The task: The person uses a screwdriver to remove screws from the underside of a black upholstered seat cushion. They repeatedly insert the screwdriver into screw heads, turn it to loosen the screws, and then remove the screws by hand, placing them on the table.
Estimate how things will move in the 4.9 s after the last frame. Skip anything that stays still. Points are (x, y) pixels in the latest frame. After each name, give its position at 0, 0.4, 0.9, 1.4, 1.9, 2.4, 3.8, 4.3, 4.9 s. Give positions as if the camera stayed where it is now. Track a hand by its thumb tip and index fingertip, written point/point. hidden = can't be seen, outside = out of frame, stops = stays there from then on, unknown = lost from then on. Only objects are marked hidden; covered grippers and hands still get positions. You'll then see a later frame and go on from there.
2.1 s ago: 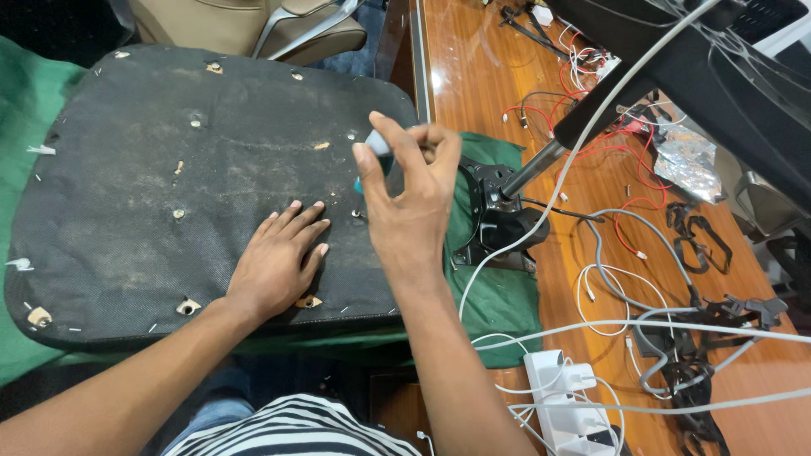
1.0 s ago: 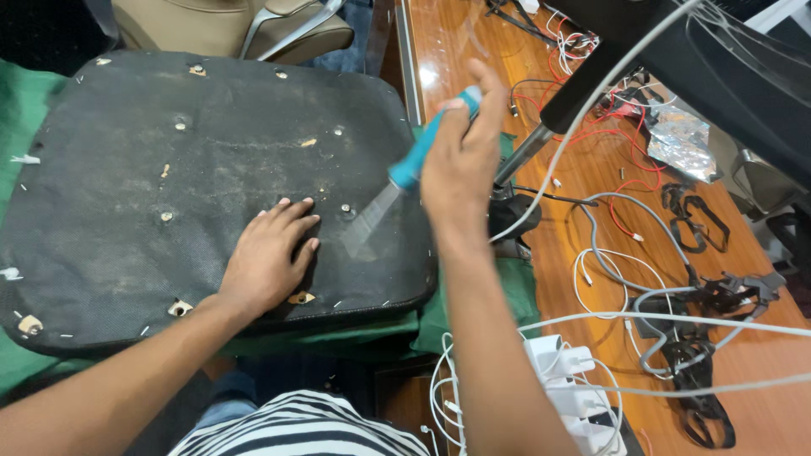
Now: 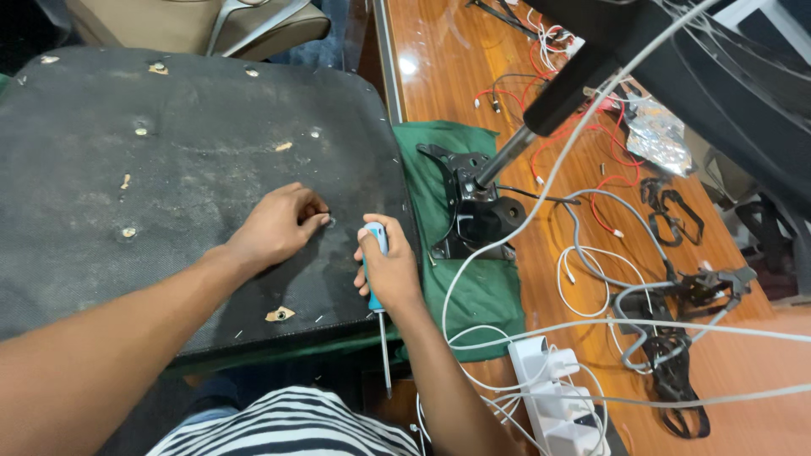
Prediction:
left hand: (330, 220)/(323, 213) (329, 221)/(322, 215) (342, 216)/(321, 210) (338, 215)/(333, 200) (336, 218)/(335, 208) (339, 212)/(322, 209) (330, 210)/(335, 201) (333, 218)/(334, 204) (340, 217)/(319, 217)

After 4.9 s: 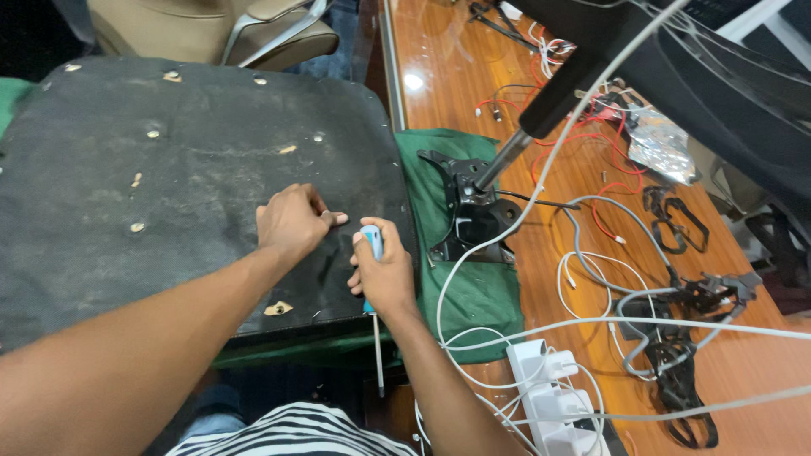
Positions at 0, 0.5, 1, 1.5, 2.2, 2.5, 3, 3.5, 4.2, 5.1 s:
teal-handled screwdriver: (371, 304) (371, 305) (371, 303) (378, 212) (356, 215) (366, 219) (362, 237) (359, 237) (360, 235) (346, 167)
left hand: (339, 219)/(318, 219) (337, 217)/(330, 200) (318, 199)/(323, 199) (326, 215)/(327, 199) (322, 216)/(328, 196) (325, 222)/(320, 206) (330, 220)/(332, 205) (320, 215)/(320, 201) (334, 216)/(329, 206) (331, 219)/(333, 210)
right hand: (355, 238)/(360, 224) (351, 239)/(357, 223) (354, 237)/(361, 221) (366, 210)/(378, 183) (336, 240)/(338, 200) (344, 238)/(347, 200) (352, 238)/(352, 202) (350, 239)/(349, 203) (351, 239)/(348, 204) (346, 135)/(377, 82)

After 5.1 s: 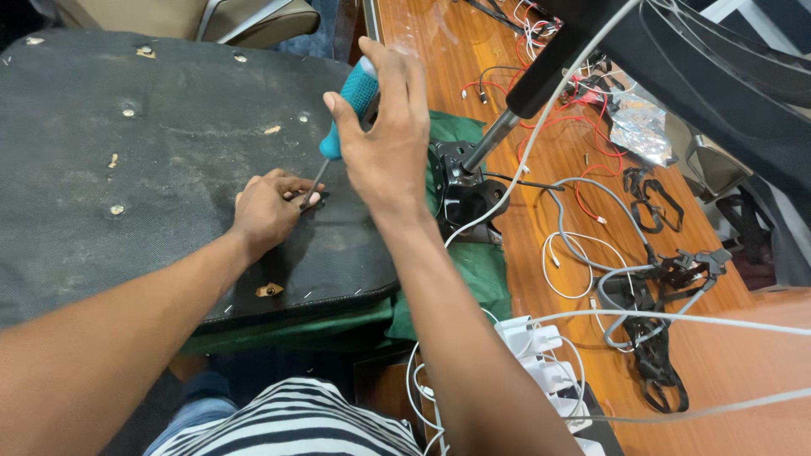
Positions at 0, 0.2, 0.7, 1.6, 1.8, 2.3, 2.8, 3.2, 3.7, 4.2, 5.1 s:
teal-handled screwdriver: (335, 141) (329, 144) (330, 140) (318, 121) (298, 141) (333, 135) (326, 140) (314, 133) (321, 136) (312, 130) (338, 136)
small silver screw: (304, 203) (305, 203) (321, 195) (313, 191) (309, 193) (317, 191) (316, 189) (318, 187) (313, 191) (313, 190) (319, 187)
left hand: (320, 199)/(322, 190) (318, 196)/(318, 192) (319, 199)/(318, 191) (319, 203)/(311, 197) (321, 200)/(307, 200) (320, 200)/(315, 192) (321, 198)/(314, 193) (322, 199)/(317, 189) (317, 200)/(309, 191) (316, 201)/(309, 192) (296, 232)/(296, 205)
right hand: (334, 108)/(364, 51) (326, 104)/(358, 49) (319, 118)/(341, 71) (300, 113)/(304, 56) (290, 113)/(287, 61) (344, 95)/(353, 41) (335, 100)/(340, 41) (313, 90)/(312, 30) (311, 94)/(323, 48) (310, 91)/(311, 47) (351, 98)/(350, 48)

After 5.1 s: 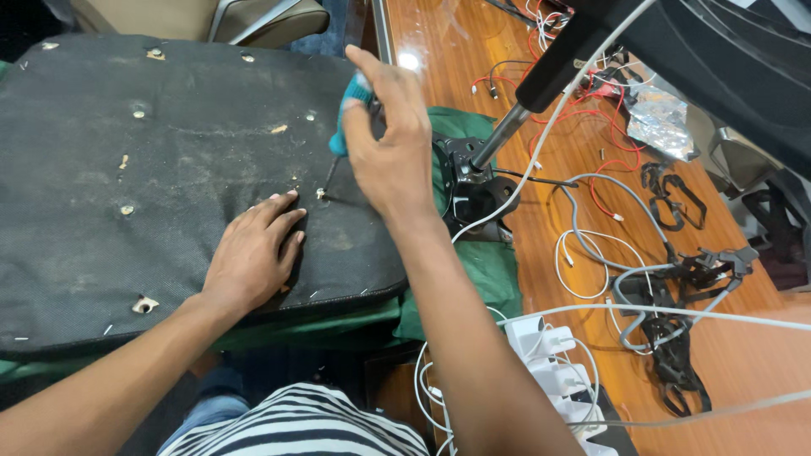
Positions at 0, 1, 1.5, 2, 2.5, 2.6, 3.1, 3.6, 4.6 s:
teal-handled screwdriver: (340, 141) (324, 146) (319, 144) (317, 145) (312, 147) (316, 145) (316, 145) (317, 136) (371, 252)
left hand: (300, 236)/(300, 209) (320, 207)/(315, 194) (309, 224)/(308, 204) (307, 228)/(311, 213) (306, 228)/(311, 214) (306, 228)/(311, 213) (306, 228)/(311, 213) (306, 229)/(312, 215) (333, 197)/(313, 186)
right hand: (353, 101)/(351, 51) (320, 103)/(335, 50) (318, 103)/(319, 59) (322, 99)/(318, 53) (314, 111)/(322, 61) (318, 108)/(322, 58) (319, 110)/(328, 59) (310, 112)/(316, 59) (368, 192)/(361, 189)

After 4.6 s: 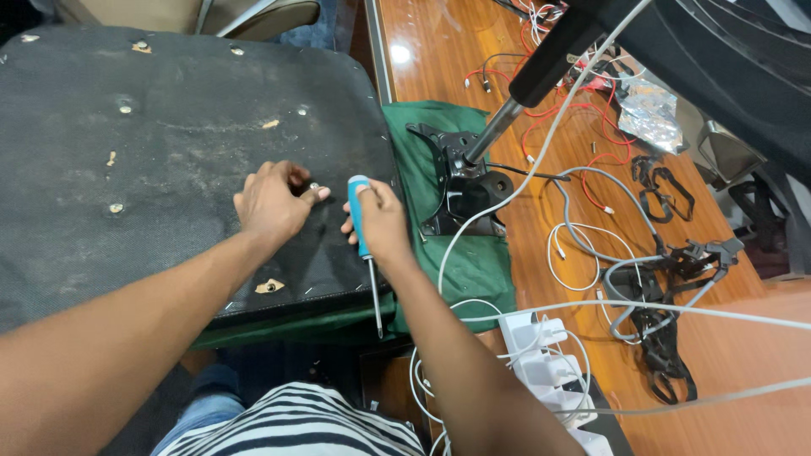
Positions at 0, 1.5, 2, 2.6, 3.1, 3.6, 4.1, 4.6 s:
teal-handled screwdriver: (365, 248) (353, 250) (354, 251) (353, 252) (354, 253) (355, 253) (350, 177) (337, 178)
small silver screw: (314, 186) (316, 185) (317, 186) (318, 182) (318, 183) (332, 187) (309, 163) (331, 161)
left hand: (325, 193)/(304, 182) (320, 197)/(318, 184) (324, 193)/(318, 186) (331, 195)/(311, 192) (330, 193)/(323, 181) (327, 195)/(323, 189) (311, 176)/(300, 175) (328, 167)/(327, 155)
right hand: (361, 187)/(354, 184) (351, 189)/(352, 183) (347, 191)/(353, 182) (346, 191)/(352, 181) (346, 193)/(352, 181) (348, 194)/(352, 183) (336, 169)/(358, 152) (345, 191)/(349, 152)

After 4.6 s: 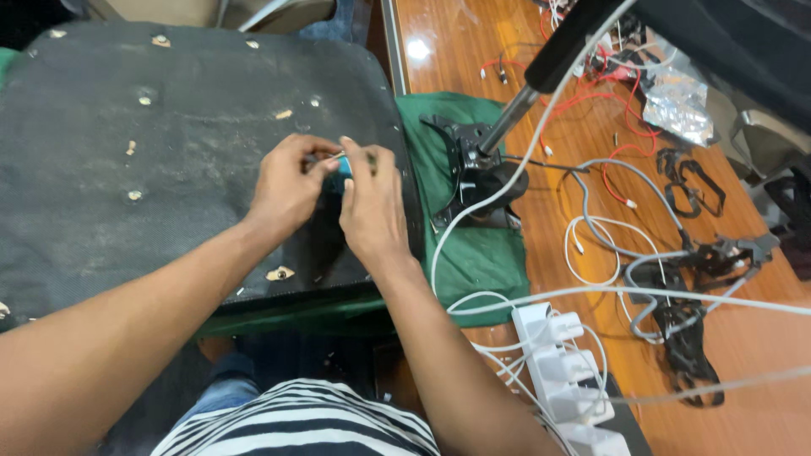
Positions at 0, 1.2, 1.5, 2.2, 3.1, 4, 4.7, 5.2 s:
teal-handled screwdriver: (342, 174) (322, 208) (292, 200) (236, 176) (79, 89) hidden (29, 39) (17, 36)
small silver screw: (336, 156) (430, 224) (437, 221) (454, 215) stops
small silver screw: (134, 195) (134, 195) (134, 195) hidden (131, 173) (150, 171) hidden hidden
left hand: (333, 162)/(332, 149) (337, 225)/(318, 179) (304, 215)/(261, 159) (217, 159)/(219, 155) (169, 179)/(165, 171) (177, 185)/(158, 184) (158, 176)/(147, 167) (152, 180)/(145, 163)
right hand: (350, 187)/(354, 147) (429, 242)/(437, 231) (404, 214)/(413, 198) (235, 132)/(280, 70) (71, 65)/outside (25, 55)/outside outside (8, 44)/outside

